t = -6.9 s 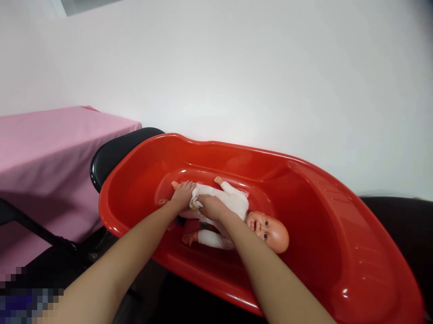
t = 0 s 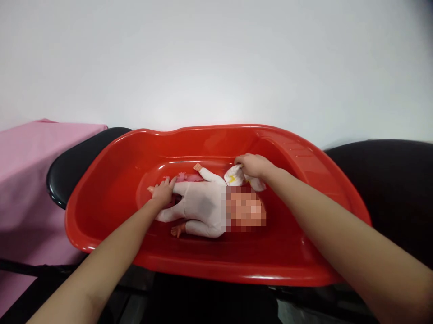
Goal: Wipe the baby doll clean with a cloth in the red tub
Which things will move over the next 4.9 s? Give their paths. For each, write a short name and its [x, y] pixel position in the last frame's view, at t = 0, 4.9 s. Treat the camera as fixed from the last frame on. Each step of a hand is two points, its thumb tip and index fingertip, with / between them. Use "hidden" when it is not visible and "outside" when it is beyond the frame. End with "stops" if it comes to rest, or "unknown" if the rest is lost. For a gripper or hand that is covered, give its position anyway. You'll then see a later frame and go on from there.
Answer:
white cloth with yellow pattern: [238, 176] [193, 169]
left hand: [174, 194]/[176, 177] [183, 161]/[189, 166]
right hand: [243, 169]/[236, 167] [196, 170]/[200, 171]

